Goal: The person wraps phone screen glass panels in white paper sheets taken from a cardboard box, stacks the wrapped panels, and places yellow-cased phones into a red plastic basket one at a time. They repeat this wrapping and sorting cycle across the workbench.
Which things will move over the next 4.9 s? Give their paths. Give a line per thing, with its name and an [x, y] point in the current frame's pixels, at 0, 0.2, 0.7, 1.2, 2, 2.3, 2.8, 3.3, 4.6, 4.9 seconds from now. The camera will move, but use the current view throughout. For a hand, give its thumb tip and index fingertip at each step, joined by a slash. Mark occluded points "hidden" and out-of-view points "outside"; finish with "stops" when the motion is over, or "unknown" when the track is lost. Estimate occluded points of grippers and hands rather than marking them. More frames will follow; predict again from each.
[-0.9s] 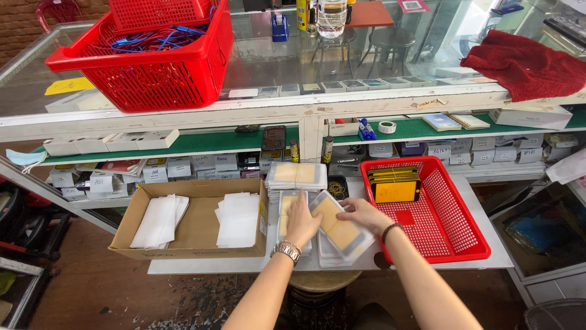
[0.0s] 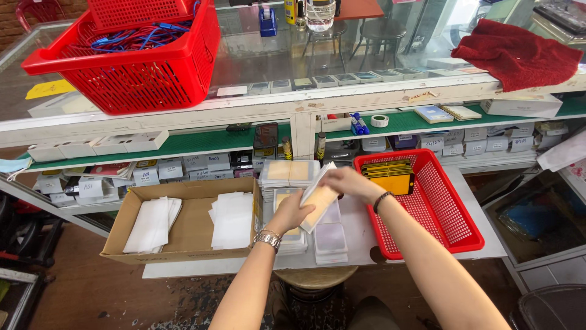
stack of sleeved glass panels: [318, 199] [322, 207] [328, 220] [329, 220] [328, 227] stops
yellow and black glass panel: hidden hidden hidden hidden [315, 184] [325, 196] [375, 173] [395, 199] [390, 228] [390, 228]
white paper sleeve: hidden hidden hidden [329, 222] [318, 197] [322, 212] [307, 221] [303, 213] [231, 222] [231, 222]
yellow and black glass panel: hidden hidden hidden hidden hidden hidden [330, 221] [330, 221] [330, 221] [341, 196]
white paper sleeve marked 6+: hidden hidden hidden hidden hidden hidden [330, 221] [330, 221] [330, 221] [341, 196]
left hand: [315, 207]/[307, 196] [311, 215]/[311, 206] [328, 227]/[313, 218] [321, 223]/[313, 216] [316, 184]/[319, 184] [327, 204]/[327, 202] [309, 206]/[310, 206] [300, 203]/[298, 196] [257, 191]/[226, 173] [311, 192]/[293, 179]
right hand: [327, 181]/[328, 183] [354, 160]/[351, 165] [344, 187]/[344, 186] [326, 215]/[350, 198] [323, 209]/[318, 204] [335, 188]/[331, 183] [386, 165]/[388, 157] [397, 188]/[410, 179] [328, 221]/[351, 202] [336, 203]/[347, 194]

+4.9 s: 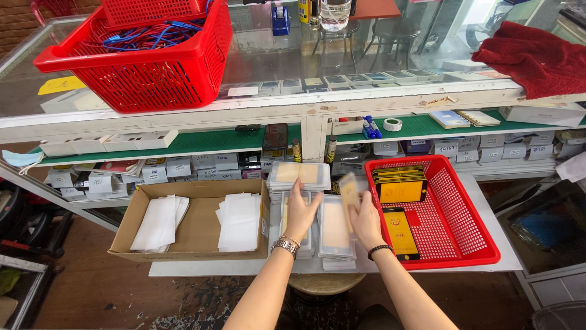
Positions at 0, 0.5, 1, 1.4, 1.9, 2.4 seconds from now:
yellow and black glass panel: [350, 200] [327, 193] [416, 204] [400, 236] [400, 232] [400, 232]
white paper sleeve marked 6+: [350, 200] [328, 206] [327, 231] [239, 211] [236, 224] [236, 224]
sleeved peach-colored glass panel: [335, 225] [335, 225] [335, 225] [335, 225] [335, 225] [344, 208]
left hand: [319, 194]/[301, 180] [331, 194]/[333, 194] [330, 212]/[332, 211] [236, 198]/[226, 192] [263, 195]/[233, 176] [331, 187]/[299, 172]
right hand: [345, 207]/[355, 198] [337, 197]/[337, 192] [428, 178]/[434, 171] [388, 219]/[396, 195] [334, 223]/[358, 205] [346, 204]/[355, 195]

